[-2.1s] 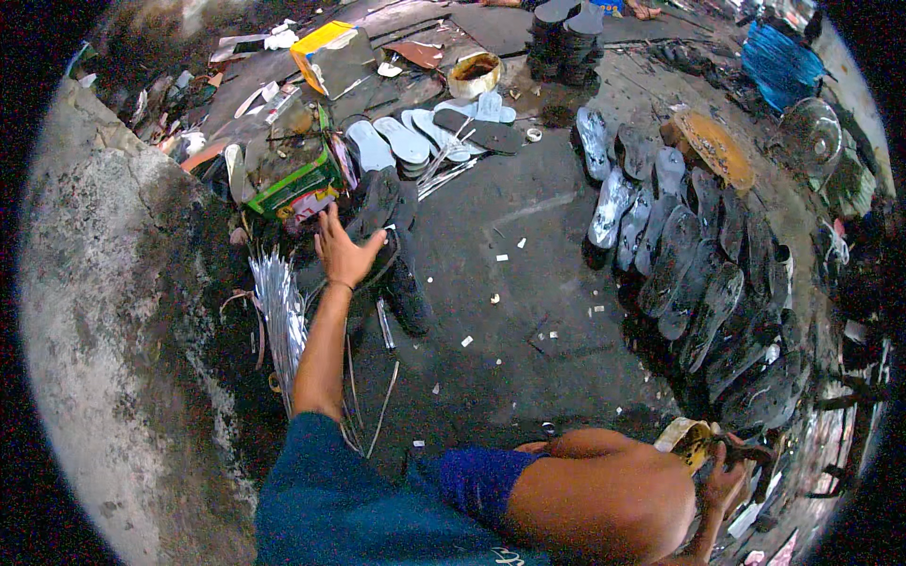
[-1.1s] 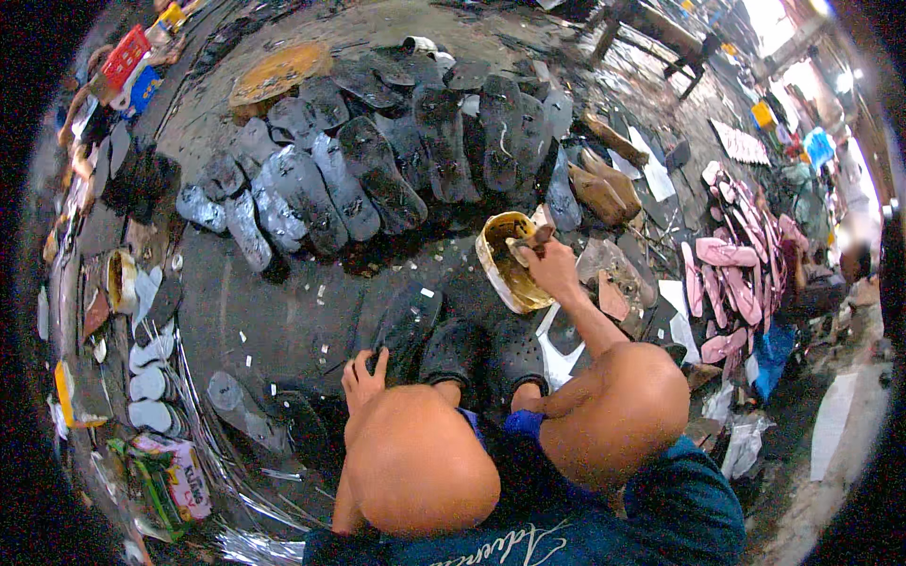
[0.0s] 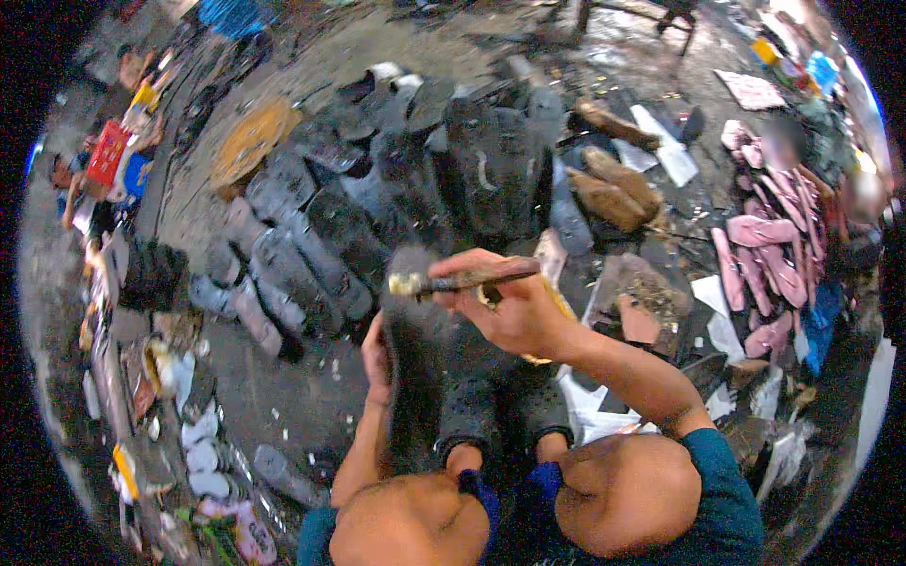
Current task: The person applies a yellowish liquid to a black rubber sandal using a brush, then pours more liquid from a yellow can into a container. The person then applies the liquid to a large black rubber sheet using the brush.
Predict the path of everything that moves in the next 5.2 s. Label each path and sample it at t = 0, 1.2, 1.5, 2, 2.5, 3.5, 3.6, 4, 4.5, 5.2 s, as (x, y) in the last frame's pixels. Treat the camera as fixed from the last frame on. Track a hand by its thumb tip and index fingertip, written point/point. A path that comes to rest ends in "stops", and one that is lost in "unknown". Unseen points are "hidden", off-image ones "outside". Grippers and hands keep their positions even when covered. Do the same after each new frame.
wooden-handled glue brush: (464, 279) (520, 310) (570, 348) (442, 278) (459, 416) (455, 394) (464, 380) (521, 347) (576, 290) (567, 340)
black rubber sandal: (418, 347) (380, 362) (359, 368) (400, 294) (392, 274) (396, 276) (367, 270) (249, 209) (262, 216) (262, 216)
black rubber sandal: (287, 474) (287, 474) (287, 474) (287, 474) (287, 474) (287, 474) (287, 474) (287, 474) (282, 476) (431, 394)
left hand: (380, 322)/(399, 305) (374, 303)/(401, 296) (341, 340)/(364, 333) (375, 312)/(415, 298) (374, 298)/(408, 286) (374, 293)/(404, 282) (343, 286)/(366, 270) (259, 222)/(267, 204) (298, 448)/(267, 456) (415, 434)/(397, 401)
right hand: (452, 304)/(445, 283) (513, 307)/(516, 297) (558, 366)/(567, 354) (450, 303)/(431, 284) (454, 404)/(417, 380) (449, 397)/(430, 385) (462, 400)/(438, 385) (508, 363)/(509, 349) (550, 305)/(553, 297) (565, 358)/(583, 343)

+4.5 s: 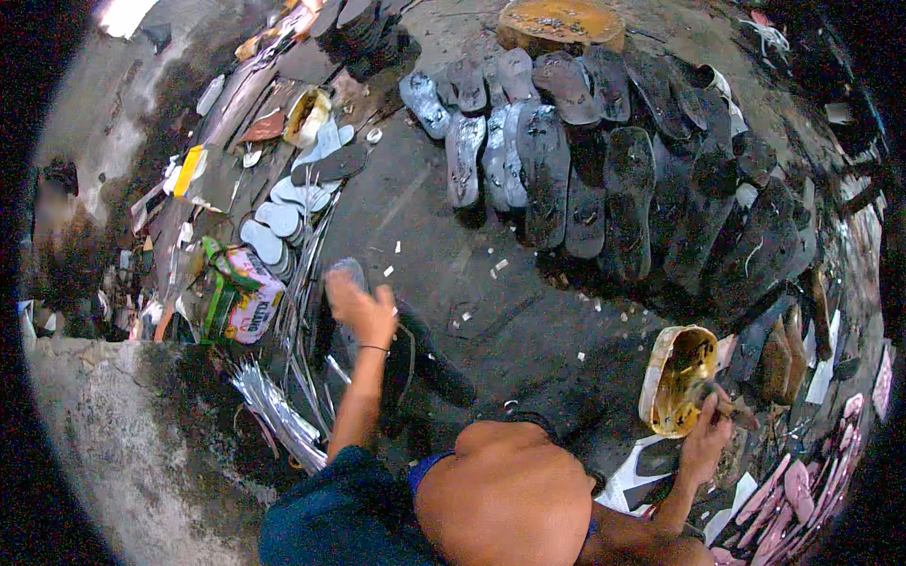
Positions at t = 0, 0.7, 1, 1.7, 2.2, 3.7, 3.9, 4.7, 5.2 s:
wooden-handled glue brush: (723, 403) (680, 428) (723, 418) (757, 321) (756, 316) (653, 411) (707, 355) (641, 436) (666, 413)
black rubber sandal: (347, 300) (552, 363) (584, 359) (619, 326) (619, 343) (633, 257) (637, 267) (667, 294) (654, 244)
left hand: (388, 293)/(354, 274) (506, 379)/(523, 342) (584, 382)/(597, 341) (608, 287)/(638, 294) (616, 291)/(648, 298) (604, 253)/(633, 268) (613, 260)/(633, 272) (647, 279)/(668, 293) (626, 228)/(649, 231)
right hand: (702, 395)/(704, 390) (668, 439)/(682, 440) (702, 418)/(697, 401) (728, 329)/(738, 314) (745, 316)/(747, 303) (641, 397)/(656, 374) (671, 372)/(682, 348) (645, 404)/(656, 378) (635, 416)/(644, 404)

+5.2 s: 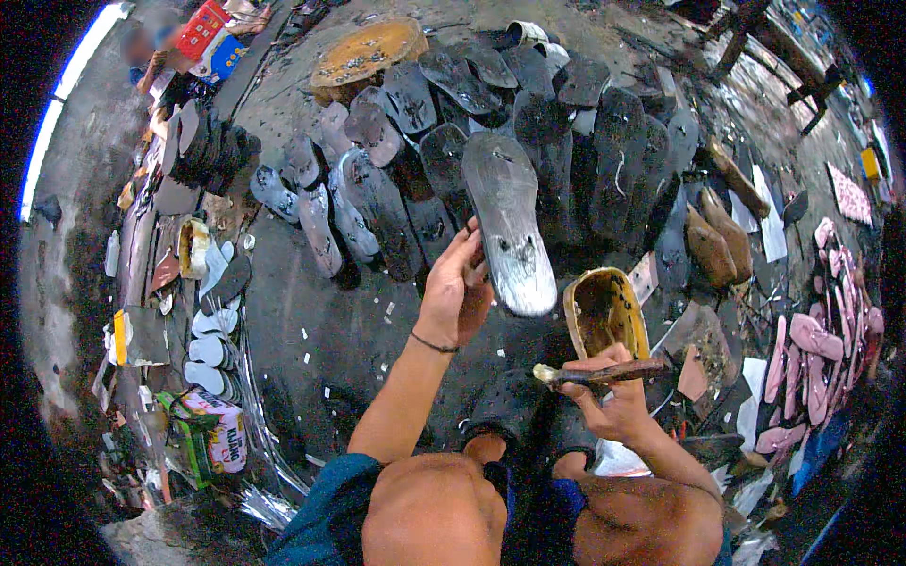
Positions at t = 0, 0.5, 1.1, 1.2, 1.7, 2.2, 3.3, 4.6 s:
wooden-handled glue brush: (597, 374) (632, 356) (653, 330) (651, 321) (648, 332) (668, 305) (617, 241) (644, 291)
black rubber sandal: (507, 222) (444, 100) stops
black rubber sandal: hidden hidden (388, 397) (416, 372) (452, 353) (482, 368) (506, 336) (416, 353)
left hand: (464, 225)/(492, 215) (434, 247)/(417, 222) (404, 422)/(374, 392) (429, 401)/(398, 364) (478, 373)/(464, 342) (486, 325)/(493, 300) (478, 299)/(523, 285) (392, 342)/(420, 333)
right hand: (566, 390)/(569, 376) (604, 365)/(607, 353) (641, 329)/(644, 321) (636, 326)/(643, 321) (624, 344)/(639, 335) (677, 304)/(658, 290) (606, 243)/(609, 225) (598, 311)/(603, 299)

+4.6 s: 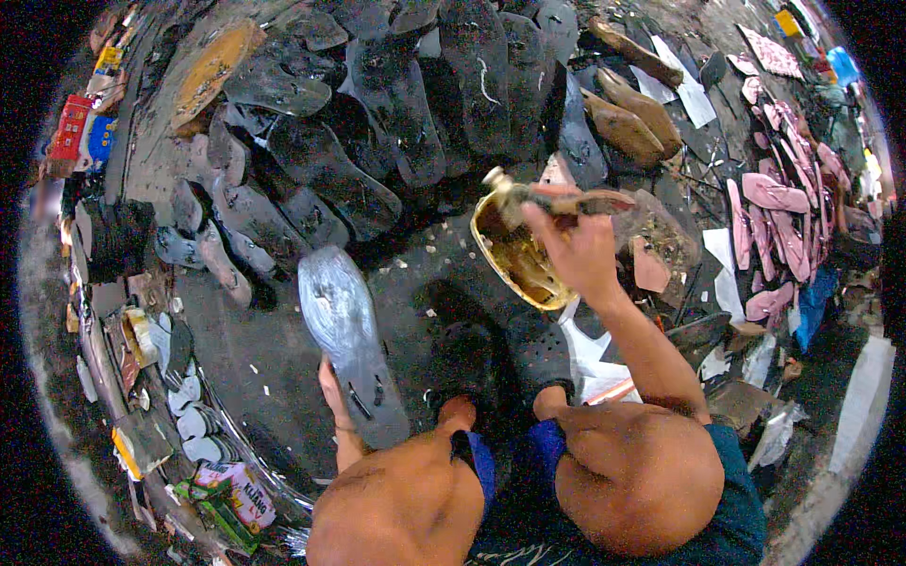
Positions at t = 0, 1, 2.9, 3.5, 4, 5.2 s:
wooden-handled glue brush: (559, 198) (442, 235) (447, 383) (565, 300) (560, 284) (583, 219)
black rubber sandal: (351, 344) (397, 227) (415, 212) (382, 94) (294, 56) (294, 56)
left hand: (324, 342)/(348, 322) (354, 246)/(396, 227) (401, 255)/(425, 238) (357, 124)/(382, 101) (362, 229)/(373, 230) (424, 366)/(401, 347)
right hand: (512, 238)/(514, 221) (434, 280)/(416, 253) (446, 306)/(415, 289) (537, 323)/(536, 301) (528, 309)/(529, 290) (560, 239)/(575, 235)

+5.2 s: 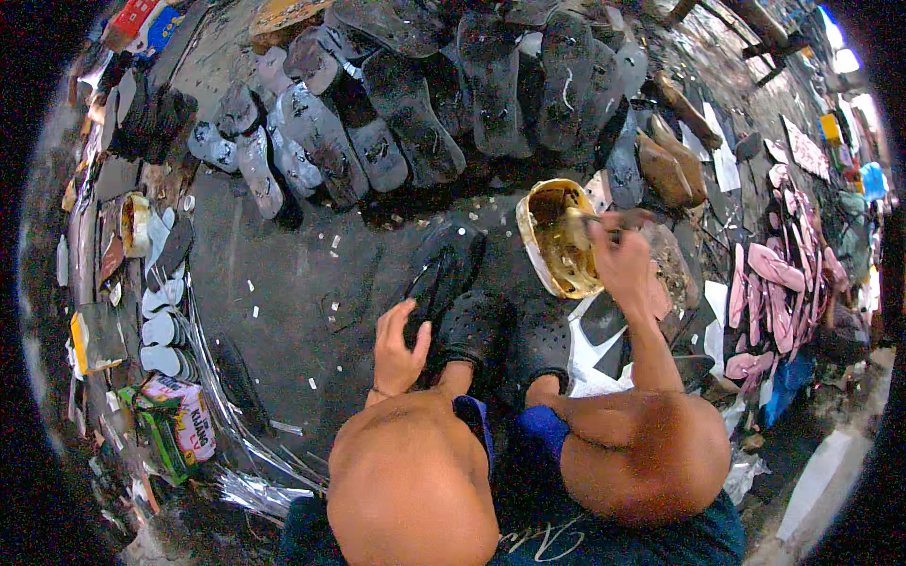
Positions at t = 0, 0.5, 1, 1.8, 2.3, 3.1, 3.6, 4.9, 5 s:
wooden-handled glue brush: (606, 224) (640, 180) (580, 124) (579, 135) (575, 214) (549, 164) (531, 225) (482, 357) (515, 348)
black rubber sandal: (432, 290) (448, 262) (476, 226) (439, 227) (438, 294) (484, 171) (427, 144) (472, 156) (453, 162)
left hand: (427, 327)/(409, 303) (447, 223)/(454, 203) (435, 183)/(481, 176) (391, 196)/(431, 181) (395, 289)/(422, 292) (455, 170)/(494, 167) (426, 173)/(447, 158) (432, 154)/(475, 157) (427, 156)/(465, 156)
right hand: (584, 235)/(596, 237) (640, 181)/(623, 171) (567, 139)/(567, 126) (547, 162)/(549, 141) (573, 222)/(575, 212) (530, 171)/(532, 146) (513, 266)/(501, 216) (485, 311)/(463, 295) (510, 315)/(480, 287)

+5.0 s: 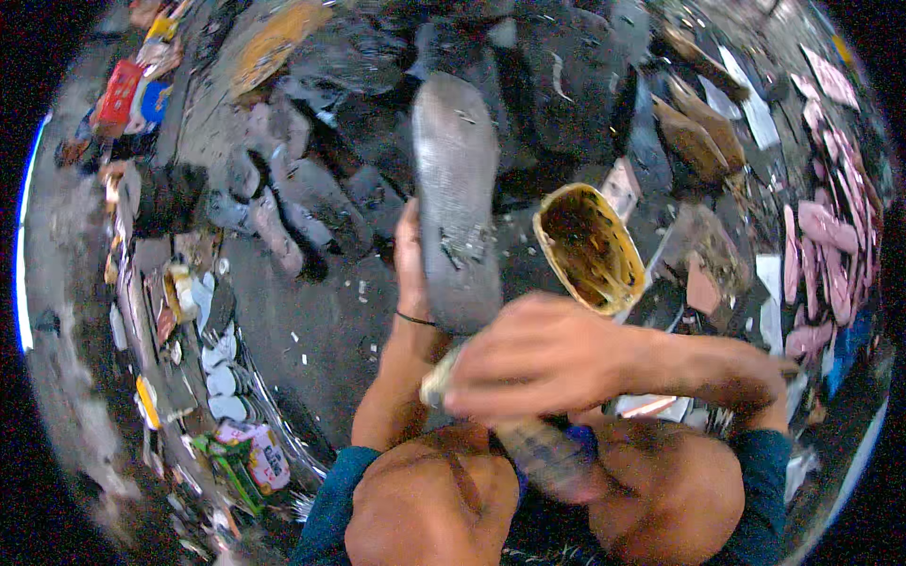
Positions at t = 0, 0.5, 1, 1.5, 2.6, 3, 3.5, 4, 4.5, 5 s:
wooden-handled glue brush: (510, 429) (584, 301) (598, 274) (661, 257) (656, 213) (494, 277) (516, 178) (503, 321) (644, 259) (528, 211)
black rubber sandal: (457, 201) (360, 305) (380, 316) (333, 268) stops
black rubber sandal: hidden (294, 423) (294, 423) (296, 420) (469, 311) (479, 269) (489, 293) (415, 251) (429, 314) (493, 208)
left hand: (428, 199)/(468, 191) (350, 324)/(357, 304) (363, 337)/(362, 316) (309, 395)/(291, 402) (435, 261)/(442, 239) (423, 204)/(467, 185) (426, 242)/(468, 219) (376, 227)/(413, 204) (391, 339)/(422, 329) (436, 233)/(475, 224)
right hand: (509, 391)/(471, 373) (561, 324)/(558, 308) (574, 296)/(574, 277) (630, 264)/(634, 252) (622, 249)/(615, 214) (488, 257)/(465, 228) (497, 201)/(508, 173) (499, 335)/(489, 321) (620, 279)/(628, 264) (499, 234)/(498, 202)

